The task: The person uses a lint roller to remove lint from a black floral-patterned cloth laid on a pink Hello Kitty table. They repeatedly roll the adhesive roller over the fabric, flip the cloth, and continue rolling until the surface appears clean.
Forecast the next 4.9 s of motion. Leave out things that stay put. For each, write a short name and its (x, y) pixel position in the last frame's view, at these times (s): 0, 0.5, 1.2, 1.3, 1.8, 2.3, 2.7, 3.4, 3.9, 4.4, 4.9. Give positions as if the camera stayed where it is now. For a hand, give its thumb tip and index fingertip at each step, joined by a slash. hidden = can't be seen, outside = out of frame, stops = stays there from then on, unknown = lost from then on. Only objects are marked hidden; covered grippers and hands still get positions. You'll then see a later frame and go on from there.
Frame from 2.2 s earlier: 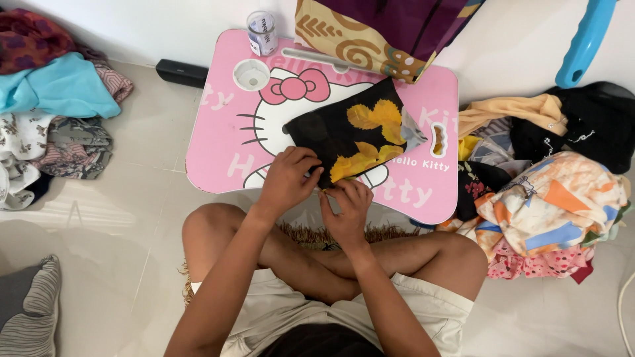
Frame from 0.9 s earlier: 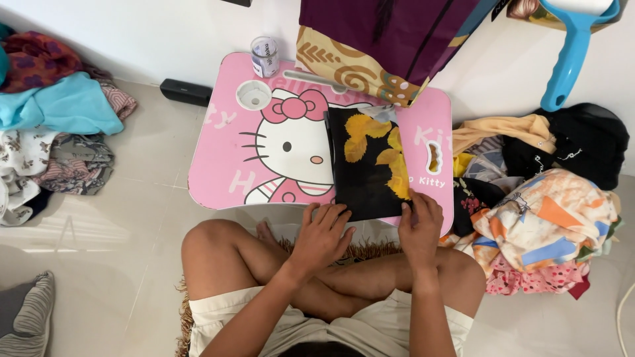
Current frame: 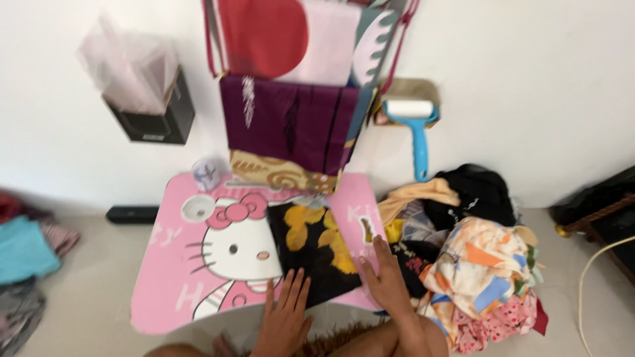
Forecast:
blue lint roller: (417, 129) (419, 131) (342, 265) (337, 267) (311, 213) (289, 256) (270, 221) (315, 223) (297, 278) (276, 220) (302, 261)
left hand: (313, 317)/(309, 278) (343, 320)/(348, 281) (337, 316)/(348, 282) (339, 321)/(344, 288) (343, 334)/(348, 286) (350, 323)/(340, 311) (348, 321)/(341, 305) (348, 336)/(351, 287) (349, 334)/(344, 299) (351, 317)/(341, 310) (356, 328)/(348, 312)
right hand: (362, 259)/(375, 236) (406, 146)/(438, 119) (349, 279)/(347, 259) (341, 278)/(339, 261) (316, 220)/(312, 207) (295, 269)/(292, 252) (275, 230)/(274, 215) (320, 232)/(320, 218) (302, 293)/(302, 275) (280, 228)/(279, 215) (305, 277)/(308, 258)

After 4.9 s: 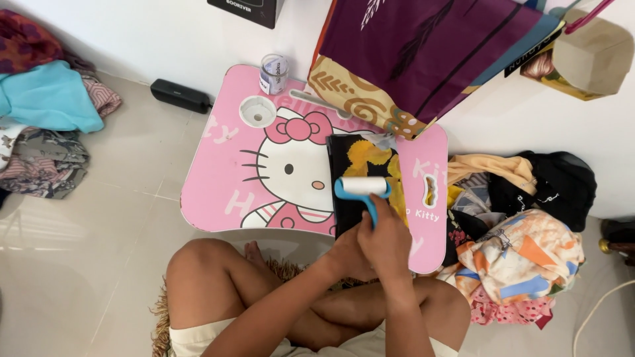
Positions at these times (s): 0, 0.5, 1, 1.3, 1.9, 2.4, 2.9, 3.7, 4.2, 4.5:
blue lint roller: (367, 199) (379, 163) (389, 158) (399, 161) (373, 223) (391, 169) (402, 235) (366, 210) (375, 240) (398, 223)
left hand: (392, 274)/(385, 256) (389, 280)/(402, 239) (384, 283)/(400, 239) (379, 221)/(385, 190) (335, 160)/(340, 141) (336, 157)/(339, 140) (333, 154)/(337, 138) (322, 144)/(326, 134) (320, 146)/(327, 136) (324, 142)/(325, 129)
right hand: (365, 216)/(371, 197) (377, 176)/(384, 160) (389, 170)/(391, 155) (402, 175)/(405, 159) (375, 243)/(378, 219) (393, 183)/(395, 166) (400, 253)/(408, 235) (369, 224)/(371, 206) (377, 258)/(377, 236) (402, 242)/(403, 222)

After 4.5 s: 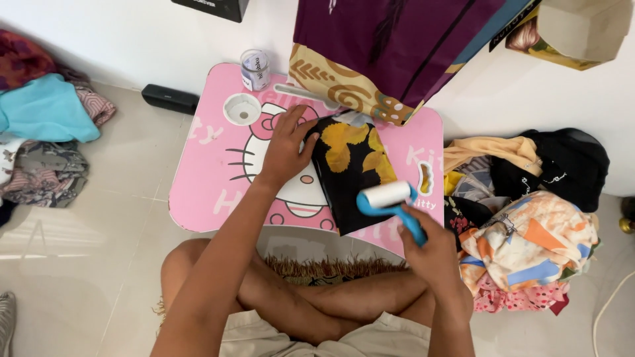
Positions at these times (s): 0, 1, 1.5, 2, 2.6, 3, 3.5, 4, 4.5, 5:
black cloth with yellow floral print: (355, 172) (348, 173) (337, 173) (333, 177) (334, 177) (335, 171) stops
blue lint roller: (395, 210) (355, 200) (392, 215) (386, 179) (364, 167) (383, 189) (384, 226) (365, 156) (364, 188) (379, 229)
left hand: (317, 133)/(316, 120) (333, 145)/(341, 128) (322, 145)/(323, 125) (327, 148)/(329, 126) (325, 144)/(329, 126) (324, 142)/(328, 122) stops
right hand: (399, 229)/(400, 209) (362, 215)/(356, 194) (406, 227)/(396, 212) (396, 189)/(391, 170) (374, 177)/(368, 160) (393, 202)/(391, 184) (398, 239)/(394, 218) (373, 164)/(370, 148) (374, 200)/(369, 183) (390, 242)/(389, 221)

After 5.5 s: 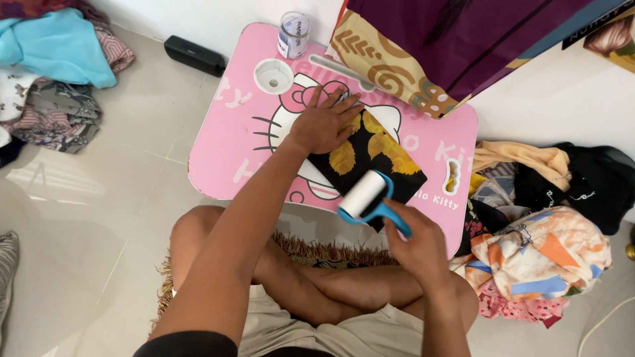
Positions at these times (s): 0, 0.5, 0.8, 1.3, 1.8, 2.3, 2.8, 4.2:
blue lint roller: (377, 207) (403, 155) (422, 177) (496, 223) (378, 144) (366, 138) (316, 159) (410, 152)
left hand: (355, 128)/(362, 106) (355, 128)/(362, 107) (356, 130)/(364, 108) (402, 162)/(406, 131) (424, 210)/(408, 186) (414, 207)/(399, 201) (422, 217)/(413, 173) (368, 130)/(375, 110)
right hand: (386, 219)/(384, 200) (408, 169)/(408, 153) (427, 189)/(427, 172) (499, 238)/(513, 223) (387, 157)/(384, 140) (374, 151)/(374, 132) (327, 167)/(325, 150) (419, 164)/(420, 146)

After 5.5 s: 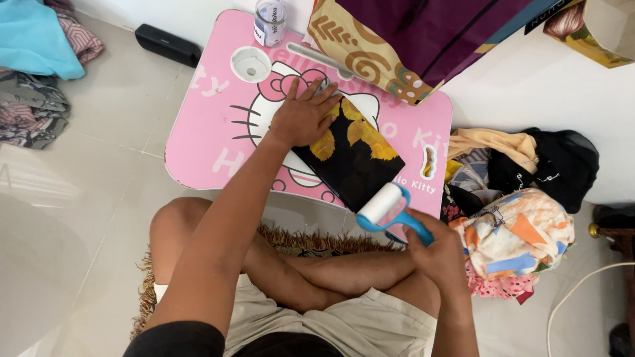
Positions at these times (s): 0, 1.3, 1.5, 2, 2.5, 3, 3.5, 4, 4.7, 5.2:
black cloth with yellow floral print: (343, 153) (344, 154) (347, 150) (341, 151) (349, 135) (337, 161) (353, 177) (346, 157) (348, 145) (346, 144)
blue lint roller: (397, 216) outside outside (601, 49) stops
left hand: (334, 117)/(339, 95) (339, 118)/(344, 98) (340, 116)/(345, 92) (329, 121)/(337, 98) (314, 160)/(317, 117) (285, 174)/(300, 162) (307, 140)/(308, 127) (317, 109)/(313, 94) (341, 143)/(331, 112) (334, 147)/(323, 111)
right hand: (402, 225)/(402, 208) (609, 122)/outside (623, 78)/outside (587, 105)/outside (352, 194)/(359, 165) (365, 212)/(355, 195) (419, 178)/(423, 169) (389, 151)/(403, 134) (362, 156)/(383, 135) (366, 158)/(392, 138)

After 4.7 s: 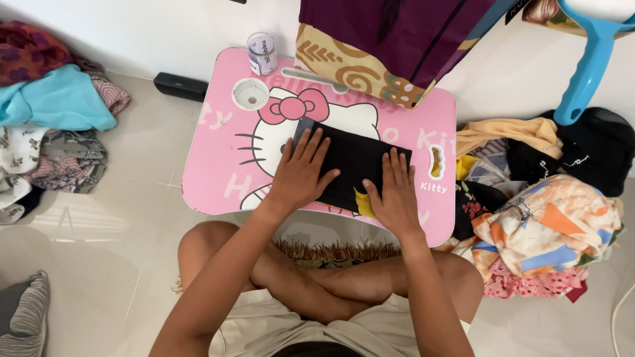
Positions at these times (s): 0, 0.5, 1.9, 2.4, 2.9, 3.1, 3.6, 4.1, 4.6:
black cloth with yellow floral print: (347, 171) (346, 170) (332, 178) (325, 177) (327, 173) stops
blue lint roller: (599, 47) (599, 47) outside (326, 162) (312, 174) (313, 205) (300, 191) (288, 188) (338, 161)
left hand: (339, 171)/(326, 140) (333, 176)/(319, 140) (406, 212)/(387, 170) (398, 214)/(381, 176) (392, 208)/(380, 177) (382, 203)/(384, 171) (366, 196)/(360, 168) (389, 204)/(383, 170) (399, 210)/(382, 173)
right hand: (364, 180)/(384, 155) (368, 182)/(394, 157) (600, 124)/outside (346, 168)/(332, 156) (336, 181)/(319, 166) (337, 211)/(319, 198) (319, 196)/(305, 179) (306, 191)/(293, 175) (357, 169)/(343, 156)

